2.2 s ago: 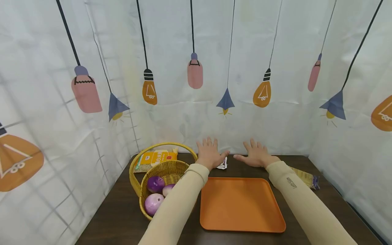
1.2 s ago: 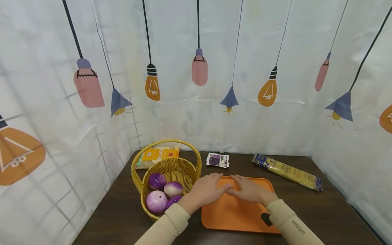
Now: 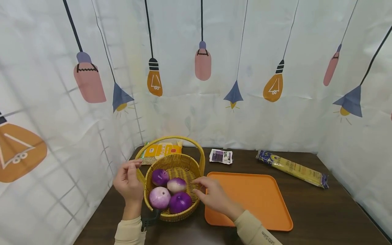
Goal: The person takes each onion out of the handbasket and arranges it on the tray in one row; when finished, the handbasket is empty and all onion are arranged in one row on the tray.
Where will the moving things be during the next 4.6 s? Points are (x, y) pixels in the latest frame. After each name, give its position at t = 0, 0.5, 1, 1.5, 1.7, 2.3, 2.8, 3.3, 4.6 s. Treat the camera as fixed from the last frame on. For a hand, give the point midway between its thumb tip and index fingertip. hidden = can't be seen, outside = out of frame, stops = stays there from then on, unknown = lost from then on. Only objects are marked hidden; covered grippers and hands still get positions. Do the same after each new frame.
white and purple onion: (176, 185) (176, 185) (176, 185) (177, 185) (176, 185) (176, 185) (176, 183) (179, 183) (207, 180)
left hand: (127, 165) (137, 167) (142, 175) stops
right hand: (185, 190) (178, 186) (171, 184) (167, 184) (166, 184) (168, 186) (167, 183) (168, 185) (198, 181)

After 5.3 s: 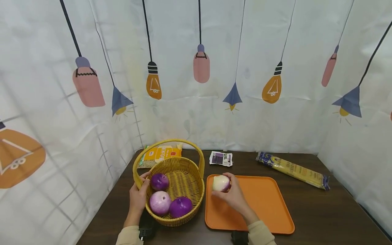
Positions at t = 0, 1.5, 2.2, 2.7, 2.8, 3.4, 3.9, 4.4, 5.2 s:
right hand: (212, 185) (209, 188) (208, 189) (210, 189) (211, 188) (212, 179) (193, 188) (175, 192) (169, 205)

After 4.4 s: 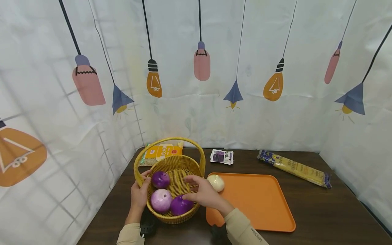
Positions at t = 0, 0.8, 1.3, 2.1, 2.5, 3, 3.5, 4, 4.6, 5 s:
deep purple onion: (181, 206) (180, 206) (179, 206) (178, 203) (179, 199) (187, 190) (197, 187) (205, 187) (219, 187) (227, 186)
right hand: (175, 190) (170, 203) (167, 204) (168, 207) (167, 203) (176, 191) (187, 188) (198, 188) (213, 187) (223, 186)

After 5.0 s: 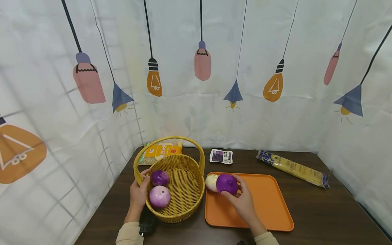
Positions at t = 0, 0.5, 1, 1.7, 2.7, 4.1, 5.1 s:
deep purple onion: (227, 185) (235, 184) (237, 186) (236, 185) stops
right hand: (222, 186) (230, 185) (234, 186) (233, 186) (232, 186) (183, 193) (166, 191)

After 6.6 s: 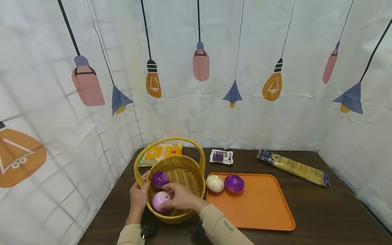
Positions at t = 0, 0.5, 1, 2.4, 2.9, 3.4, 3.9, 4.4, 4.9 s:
purple onion with pale lilac end: (162, 202) (162, 203) (166, 198) (187, 185) (196, 183) (206, 185) (212, 189) (229, 185) (241, 185)
right hand: (154, 201) (154, 208) (156, 201) (178, 187) (188, 183) (198, 186) (203, 189) (221, 187) (235, 185)

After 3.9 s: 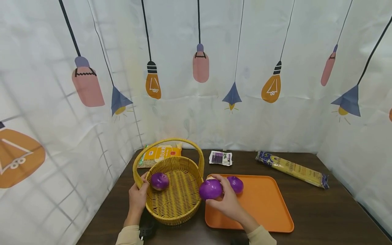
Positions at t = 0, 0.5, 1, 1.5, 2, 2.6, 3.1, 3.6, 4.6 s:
purple onion with pale lilac end: (211, 190) (228, 186) (240, 186) (252, 186) (256, 186) (258, 186) (257, 188) stops
right hand: (203, 190) (221, 188) (234, 187) (245, 185) (251, 186) (254, 188) stops

